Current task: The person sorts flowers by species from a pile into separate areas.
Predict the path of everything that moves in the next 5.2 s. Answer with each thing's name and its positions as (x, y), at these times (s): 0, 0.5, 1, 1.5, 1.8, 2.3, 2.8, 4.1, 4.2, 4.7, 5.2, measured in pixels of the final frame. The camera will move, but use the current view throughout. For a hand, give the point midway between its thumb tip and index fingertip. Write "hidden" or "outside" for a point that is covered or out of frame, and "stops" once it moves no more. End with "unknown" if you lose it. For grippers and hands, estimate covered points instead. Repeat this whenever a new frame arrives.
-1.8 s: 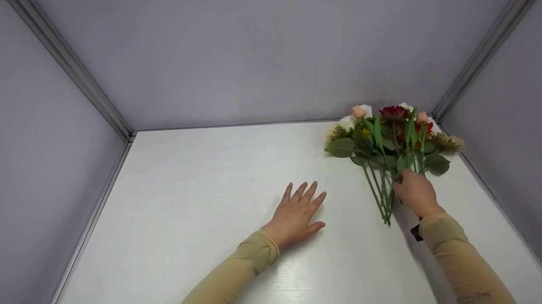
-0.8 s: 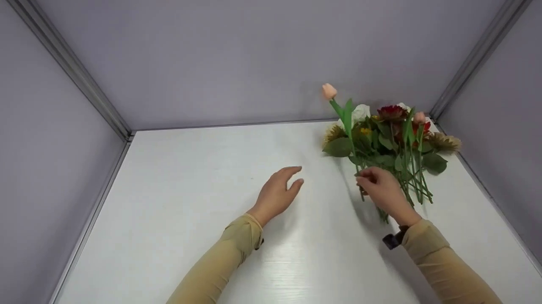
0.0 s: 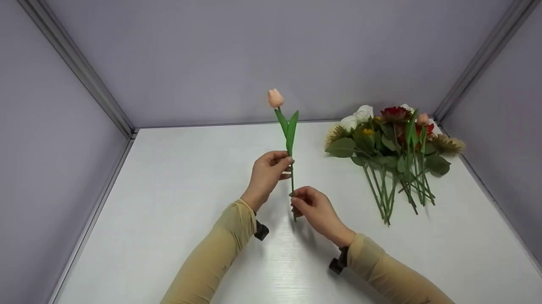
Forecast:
pink tulip with spread leaves: (290, 155) (293, 158) (234, 157) (175, 167) (171, 171) stops
white tulip with blue base: (409, 150) (409, 150) (409, 150) (409, 150) (409, 150) (409, 150) (409, 150) (409, 150) (409, 150) (413, 152) (422, 152)
left hand: (292, 156) (294, 164) (236, 160) (175, 169) (171, 173) (172, 176) (172, 174) (337, 210) (340, 213) unknown
right hand: (292, 197) (288, 201) (270, 189) (241, 191) (242, 193) unknown

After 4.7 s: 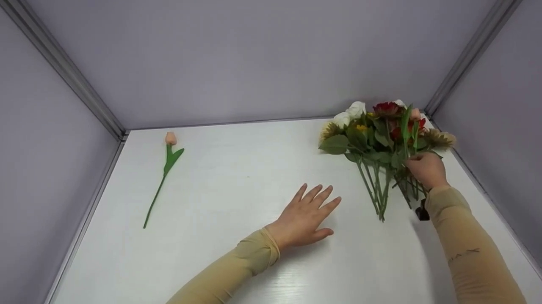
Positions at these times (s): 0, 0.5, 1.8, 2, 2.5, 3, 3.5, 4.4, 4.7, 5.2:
white tulip with blue base: (406, 147) (415, 147) (289, 159) (288, 159) (291, 158) (252, 160) (178, 171) (166, 177) stops
right hand: (406, 165) (407, 153) (289, 190) (289, 197) (290, 197) (277, 190) (248, 188) unknown

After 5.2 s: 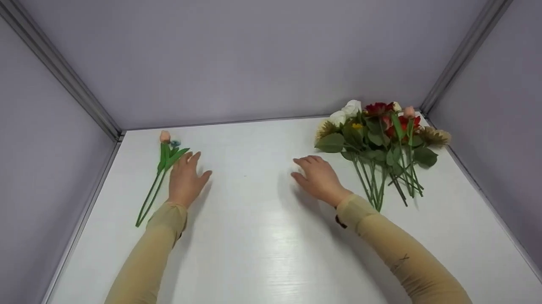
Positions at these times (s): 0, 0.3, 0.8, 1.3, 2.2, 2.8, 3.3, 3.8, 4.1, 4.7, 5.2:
pink tulip with narrow leaves: (411, 149) (411, 149) (411, 149) (410, 149) (408, 137) (331, 153) (286, 164) (282, 163) (283, 164) (271, 167) (178, 166)
left hand: (207, 161) (258, 170) (321, 205) unknown
right hand: (294, 166) (344, 150) (413, 151) (409, 163) (404, 138) (330, 161) (288, 180) (284, 200) (285, 202) (276, 200) (261, 200)

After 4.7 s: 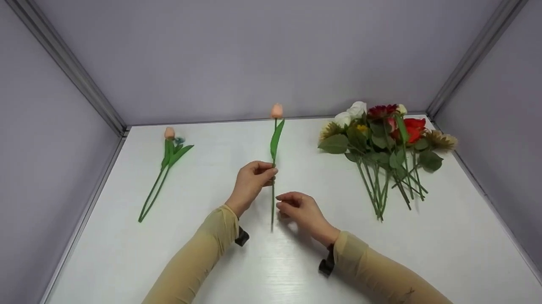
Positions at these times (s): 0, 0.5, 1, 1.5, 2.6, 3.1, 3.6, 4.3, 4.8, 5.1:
pink tulip with narrow leaves: (274, 166) (182, 163) (153, 172) stops
cream tulip: (405, 146) (405, 146) (405, 146) (405, 146) (405, 146) (405, 146) (406, 149) (412, 146) (369, 153) (318, 160)
left hand: (275, 167) (186, 164) (154, 171) (155, 176) (282, 180) (336, 215) (363, 226) (359, 221) (336, 188) (310, 164)
right hand: (278, 200) (263, 199) (254, 201) (258, 202) (370, 150) (409, 160) (406, 170) (406, 156) (365, 166) (319, 184)

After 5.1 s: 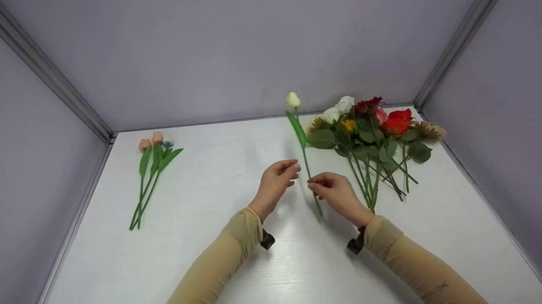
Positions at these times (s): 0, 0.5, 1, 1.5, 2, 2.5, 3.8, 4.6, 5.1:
cream tulip: (306, 159) (273, 168) (276, 167) (276, 166) (276, 167) (276, 168) (150, 179) stops
left hand: (299, 162) (277, 161) (278, 165) (279, 170) (278, 173) (278, 173) (151, 178) (211, 161) (301, 197)
right hand: (310, 181) (279, 199) (279, 204) (281, 203) (278, 204) (277, 204) (242, 201) (318, 155) (402, 151)

